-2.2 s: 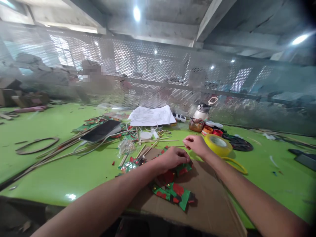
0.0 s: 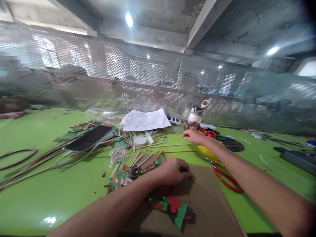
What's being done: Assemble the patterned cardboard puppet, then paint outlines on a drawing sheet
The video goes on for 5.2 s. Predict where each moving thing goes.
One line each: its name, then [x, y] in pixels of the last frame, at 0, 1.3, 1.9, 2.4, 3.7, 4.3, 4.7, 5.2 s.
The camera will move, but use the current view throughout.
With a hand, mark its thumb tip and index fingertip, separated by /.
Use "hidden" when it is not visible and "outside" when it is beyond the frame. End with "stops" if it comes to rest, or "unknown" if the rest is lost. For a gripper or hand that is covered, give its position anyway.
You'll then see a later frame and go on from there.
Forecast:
red and green jointed cardboard puppet: [168, 194] [169, 198] [171, 200] [168, 192] [166, 180] stops
thin wooden stick: [187, 151] [187, 151] [180, 151] [212, 142] [216, 156] stops
left hand: [188, 176]/[191, 176] [190, 180]/[194, 180] [191, 181]/[193, 180] [187, 170]/[190, 170] [181, 151]/[179, 154] [179, 152]/[179, 155] [179, 153]/[180, 156] [177, 151]/[178, 155]
right hand: [186, 137]/[183, 138] [173, 148]/[171, 149] [167, 148]/[166, 149] [211, 142]/[214, 143] [188, 149]/[184, 152] [187, 152]/[186, 157] stops

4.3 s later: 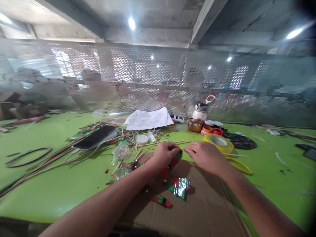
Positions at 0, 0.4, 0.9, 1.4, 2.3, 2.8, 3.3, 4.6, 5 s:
thin wooden stick: [216, 153] [216, 153] [217, 153] [217, 152] [214, 163] [213, 163] [211, 168] [206, 173] [206, 174]

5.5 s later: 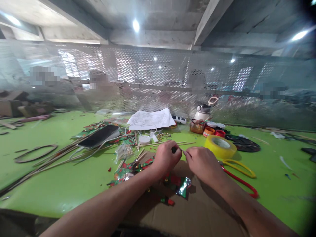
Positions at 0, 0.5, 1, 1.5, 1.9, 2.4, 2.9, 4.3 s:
thin wooden stick: [208, 175] [208, 175] [208, 176] [207, 179] [203, 185] [203, 192] [200, 185] [198, 183]
left hand: [177, 151]/[179, 153] [177, 150]/[179, 153] [177, 149]/[180, 152] [180, 145]/[182, 147] [184, 144]/[184, 146] [186, 145]/[183, 149] stops
right hand: [186, 151]/[189, 160] [187, 151]/[188, 158] [186, 151]/[189, 159] [183, 149]/[190, 160] [182, 150]/[185, 160] [185, 145]/[184, 146] [184, 143]/[184, 148] [184, 143]/[185, 149]

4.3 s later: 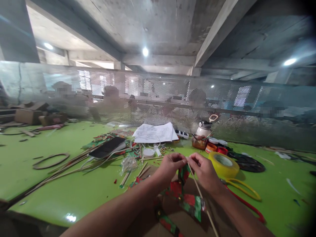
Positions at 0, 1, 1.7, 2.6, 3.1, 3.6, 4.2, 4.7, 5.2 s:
red and green jointed cardboard puppet: [176, 189] [178, 195] [178, 195] [180, 191] [181, 192] [182, 193] [184, 194] [181, 189] [182, 188]
thin wooden stick: [202, 199] [199, 204] [202, 204] [198, 207] [200, 208] [202, 209] [202, 212] [201, 206] [200, 203]

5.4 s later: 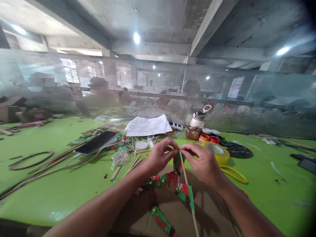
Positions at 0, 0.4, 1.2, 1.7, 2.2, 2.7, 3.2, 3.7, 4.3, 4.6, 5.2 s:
thin wooden stick: [189, 193] [189, 194] [190, 195] [191, 196] [195, 196] [197, 197] [198, 196] [200, 190] [190, 195] [190, 195] [187, 195]

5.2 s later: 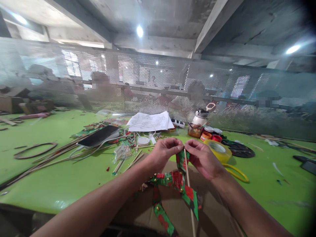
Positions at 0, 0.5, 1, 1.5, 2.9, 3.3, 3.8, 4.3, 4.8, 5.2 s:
thin wooden stick: [190, 191] [191, 194] [189, 191] [190, 189] [194, 187] [193, 184] [192, 183] [192, 183] [189, 183] [189, 182]
right hand: [186, 145]/[186, 148] [187, 147]/[188, 150] [189, 144]/[187, 146] [189, 147]/[187, 149] [190, 146]/[188, 148] [192, 150]/[189, 150] [193, 150]/[190, 151] [192, 152]/[190, 153] [192, 155]/[187, 152] [192, 156]/[187, 153]

